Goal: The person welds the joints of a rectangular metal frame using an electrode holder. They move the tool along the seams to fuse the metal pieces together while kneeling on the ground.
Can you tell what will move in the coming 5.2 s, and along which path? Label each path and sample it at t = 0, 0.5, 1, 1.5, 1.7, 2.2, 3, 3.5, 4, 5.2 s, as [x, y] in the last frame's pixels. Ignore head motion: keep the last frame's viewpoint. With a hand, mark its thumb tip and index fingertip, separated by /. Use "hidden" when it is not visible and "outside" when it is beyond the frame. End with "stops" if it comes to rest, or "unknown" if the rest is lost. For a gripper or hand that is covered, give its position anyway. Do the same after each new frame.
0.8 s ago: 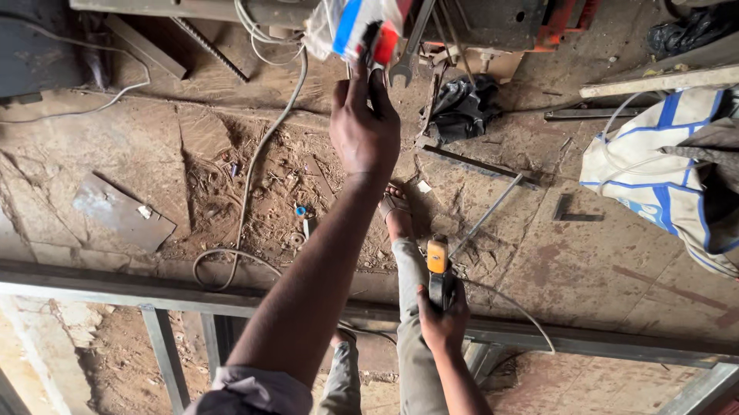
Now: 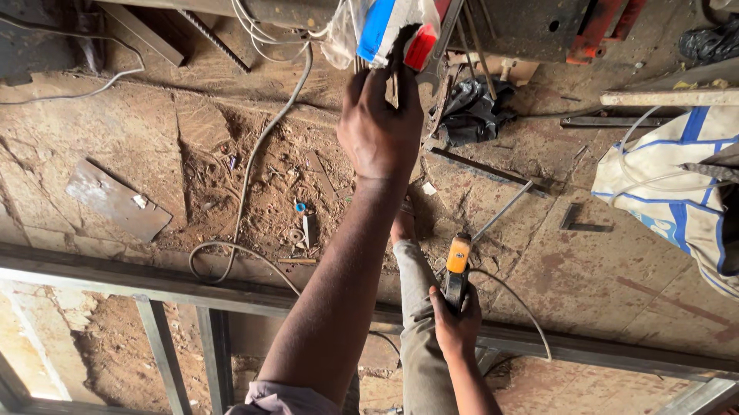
orange and black electrode holder: [457, 272] [457, 271] [457, 270] [461, 264] [466, 266] [502, 267] outside outside outside outside
thin welding rod: hidden hidden hidden [388, 92] [387, 78] [330, 236] outside outside outside outside
thin welding rod: hidden hidden hidden [383, 90] [383, 76] [314, 229] outside outside outside outside
left hand: [403, 69]/[391, 71] [404, 74]/[389, 71] [405, 74]/[389, 73] [405, 132]/[374, 118] [384, 95]/[369, 81] [310, 319]/[312, 311] outside outside outside outside
right hand: [435, 289]/[447, 288] [435, 290]/[446, 288] [435, 289]/[446, 287] [438, 285]/[448, 284] [442, 285]/[452, 284] [473, 295]/[485, 291] outside outside outside outside

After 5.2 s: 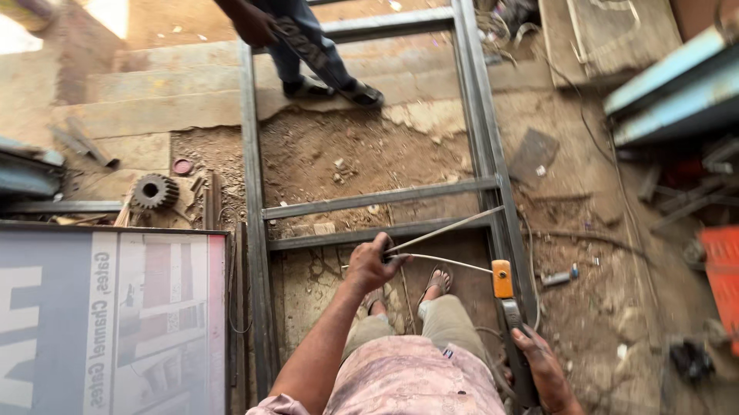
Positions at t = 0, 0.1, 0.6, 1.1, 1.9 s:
orange and black electrode holder: [507, 297] [515, 319] [611, 397] [562, 332] [503, 255]
thin welding rod: [425, 257] [437, 279] [544, 348] [538, 272] [470, 206]
thin welding rod: [443, 229] [455, 255] [423, 239] [479, 262] [460, 190]
left hand: [409, 258]/[387, 249] [419, 279]/[400, 268] [410, 263]/[392, 262] [456, 287]/[458, 285] [465, 192]/[467, 197]
right hand: [518, 333]/[509, 336] [529, 357]/[519, 358] outside [529, 340]/[555, 337] [490, 267]/[503, 259]

